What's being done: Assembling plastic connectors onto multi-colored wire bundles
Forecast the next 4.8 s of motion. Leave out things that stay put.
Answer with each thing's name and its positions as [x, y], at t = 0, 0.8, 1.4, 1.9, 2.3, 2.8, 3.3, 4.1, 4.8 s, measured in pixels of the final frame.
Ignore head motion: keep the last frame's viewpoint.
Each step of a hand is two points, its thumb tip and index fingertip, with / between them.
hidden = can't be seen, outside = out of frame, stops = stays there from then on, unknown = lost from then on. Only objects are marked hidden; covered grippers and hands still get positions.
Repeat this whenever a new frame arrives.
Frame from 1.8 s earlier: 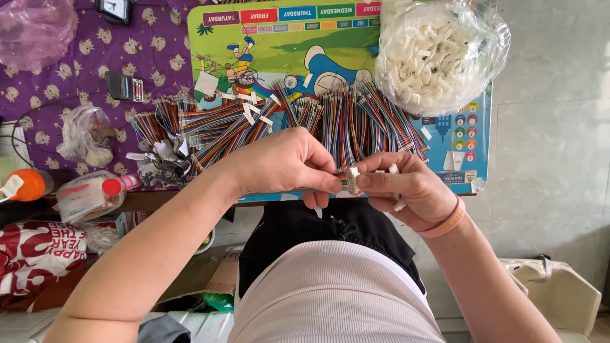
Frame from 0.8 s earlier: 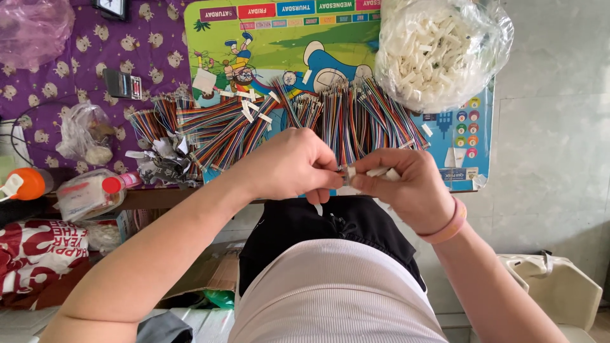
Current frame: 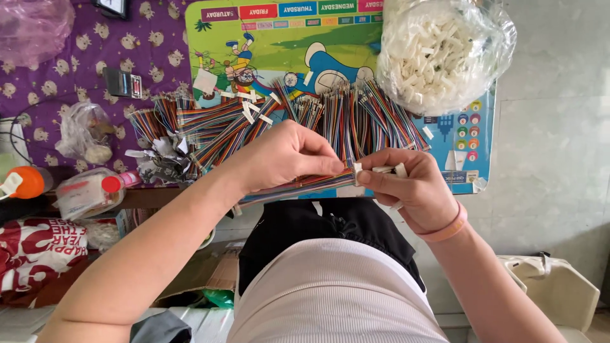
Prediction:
rainbow ribbon cable: [297, 190] [298, 195] [308, 191] [339, 176] [333, 171] [326, 165] [255, 129] hidden hidden
rainbow ribbon cable: hidden hidden hidden hidden hidden hidden hidden [353, 129] [331, 139]
handful of white plastic connectors: [393, 172] [396, 172] [392, 173] [388, 174] [386, 173] [382, 171] [392, 171] [374, 196] [380, 180]
left hand: [341, 167]/[337, 176] [338, 165]/[335, 179] [347, 166]/[337, 183] [342, 165]/[320, 185] [342, 170]/[321, 183] [337, 169]/[319, 180] [269, 129]/[266, 141] [346, 168]/[341, 156] [349, 146]/[353, 150]
right hand: [360, 180]/[360, 170] [363, 178]/[363, 171] [358, 181]/[359, 173] [353, 177]/[357, 170] [351, 174]/[354, 169] [349, 169]/[352, 165] [372, 142]/[370, 140] [350, 171]/[346, 171] [355, 195]/[350, 194]

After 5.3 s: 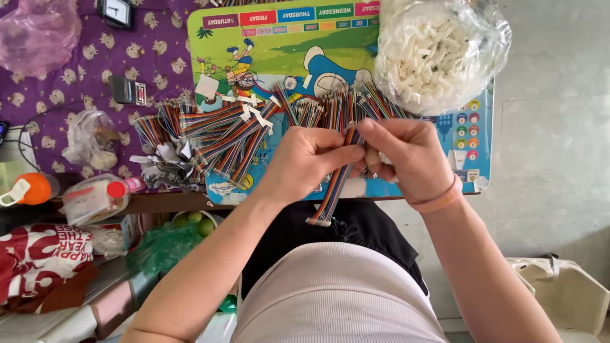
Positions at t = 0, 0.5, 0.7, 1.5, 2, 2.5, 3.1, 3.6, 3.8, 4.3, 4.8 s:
rainbow ribbon cable: [336, 178] [327, 190] [325, 190] [316, 181] [309, 177] [306, 189] [299, 193] [304, 190] [300, 191] [293, 191] [290, 191]
handful of white plastic connectors: [383, 162] [388, 170] [388, 170] [368, 170] [377, 165] [380, 184] [387, 185] [385, 174] [388, 181] [392, 186] [393, 186]
left hand: [368, 153]/[346, 173] [356, 166]/[355, 167] [355, 168]/[353, 171] [354, 159]/[352, 165] [344, 157]/[344, 167] [347, 174]/[348, 179] [344, 184]/[341, 190] [352, 182]/[349, 188] [347, 184]/[344, 190] [340, 191]/[338, 194] [340, 188]/[339, 191]
right hand: [361, 124]/[353, 147] [362, 137]/[360, 147] [363, 143]/[355, 146] [358, 134]/[355, 146] [370, 148]/[351, 138] [362, 169]/[353, 159] [359, 175]/[353, 168] [359, 175]/[353, 155] [360, 177]/[354, 167] stops

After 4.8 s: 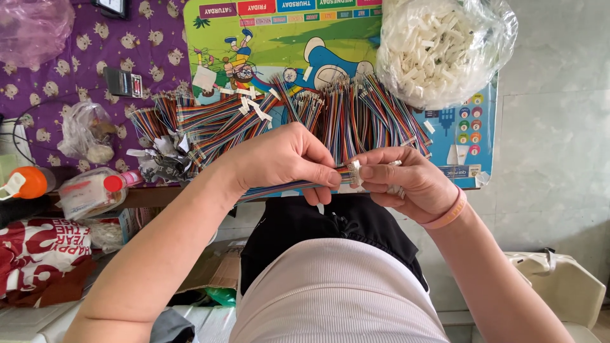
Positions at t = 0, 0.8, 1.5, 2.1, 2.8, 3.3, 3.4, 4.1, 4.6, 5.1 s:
rainbow ribbon cable: [291, 188] [291, 188] [294, 194] [331, 170] [232, 133] [232, 133] [232, 133] hidden hidden hidden
rainbow ribbon cable: hidden hidden hidden hidden hidden [357, 121] [347, 121] [335, 182] [324, 190] [309, 188]
handful of white plastic connectors: [396, 183] [393, 171] [384, 176] [381, 171] [399, 164] [376, 194] [376, 191] [381, 167] stops
left hand: [341, 185]/[340, 188] [338, 186]/[338, 194] [336, 186]/[339, 200] [338, 179]/[325, 197] [312, 143]/[303, 152] [357, 160]/[362, 151] [361, 166]/[367, 160] [365, 157]/[368, 156] [363, 164]/[359, 166] [352, 175]/[348, 182]
right hand: [363, 176]/[353, 165] [360, 182]/[355, 174] [350, 180]/[349, 174] [350, 172]/[352, 169] [398, 124]/[380, 142] [349, 173]/[352, 186] [348, 178]/[351, 187] [370, 124]/[363, 147] [363, 134]/[359, 137] [370, 148]/[360, 139]

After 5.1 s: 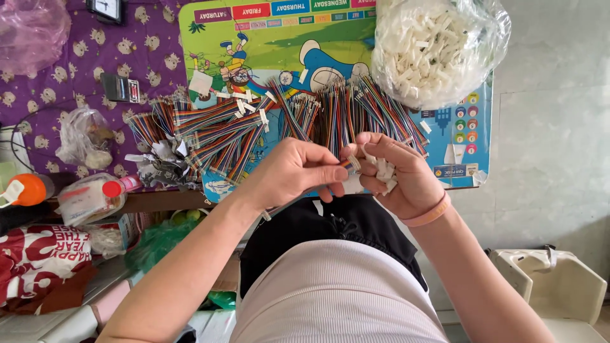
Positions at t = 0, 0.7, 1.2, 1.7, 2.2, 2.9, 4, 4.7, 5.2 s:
rainbow ribbon cable: [307, 191] [311, 192] [297, 196] [292, 193] [293, 193] [330, 184] [232, 127] [226, 127] [226, 127]
rainbow ribbon cable: hidden hidden hidden hidden hidden hidden hidden [341, 114] [333, 103]
handful of white plastic connectors: [382, 171] [390, 193] [398, 196] [398, 197] [395, 190] [384, 179] [395, 164] hidden hidden
left hand: [349, 177]/[346, 184] [355, 184]/[354, 188] [347, 196]/[343, 198] [346, 190]/[341, 194] [343, 190]/[341, 196] [338, 184]/[333, 202] [290, 124]/[283, 110] [354, 159]/[356, 164] [362, 152]/[366, 156]
right hand: [368, 149]/[357, 140] [361, 182]/[359, 168] [365, 184]/[360, 171] [363, 182]/[358, 173] [361, 181]/[361, 177] [352, 183]/[355, 177] [384, 127]/[374, 142] [347, 170]/[345, 174] [350, 171]/[351, 175]

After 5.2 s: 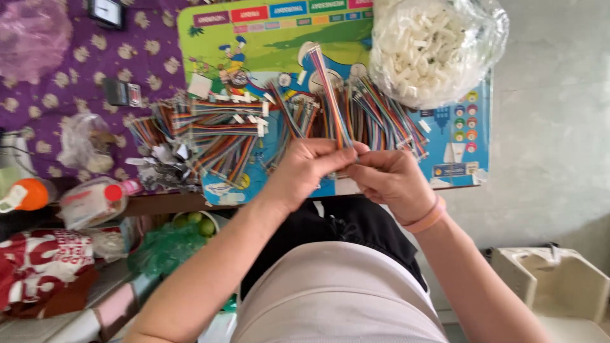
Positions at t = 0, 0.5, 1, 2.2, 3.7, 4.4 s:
rainbow ribbon cable: [331, 103] [329, 172] [350, 189] [376, 196] [364, 183] [355, 194]
handful of white plastic connectors: hidden hidden [394, 160] hidden [422, 165] [431, 183]
left hand: [361, 151]/[365, 156] [355, 125]/[360, 133] [390, 154]/[383, 166] [426, 161]/[417, 170] [408, 151]/[406, 160] [405, 173]/[402, 177]
right hand: [350, 171]/[351, 175] [374, 128]/[360, 138] [389, 131]/[382, 139] [415, 133]/[406, 142] [432, 129]/[396, 122] [400, 162]/[394, 151]

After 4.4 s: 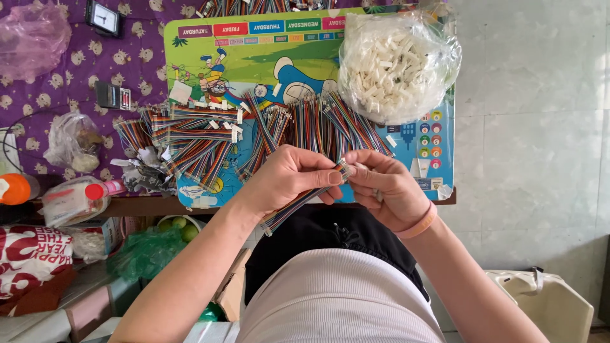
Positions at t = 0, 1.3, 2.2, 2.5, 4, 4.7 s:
rainbow ribbon cable: [303, 198] [273, 190] [276, 186] [273, 185] [316, 172] [315, 159]
handful of white plastic connectors: [377, 192] [376, 191] [379, 190] [378, 189] [358, 174] [361, 165]
left hand: [345, 179]/[344, 184] [325, 191]/[325, 194] [328, 186]/[327, 188] [326, 179]/[325, 184] [323, 175]/[313, 192] [318, 167]/[310, 181]
right hand: [350, 171]/[345, 160] [348, 183]/[340, 169] [345, 183]/[341, 171] [344, 177]/[340, 167] [330, 178]/[332, 174] [334, 165]/[337, 163]

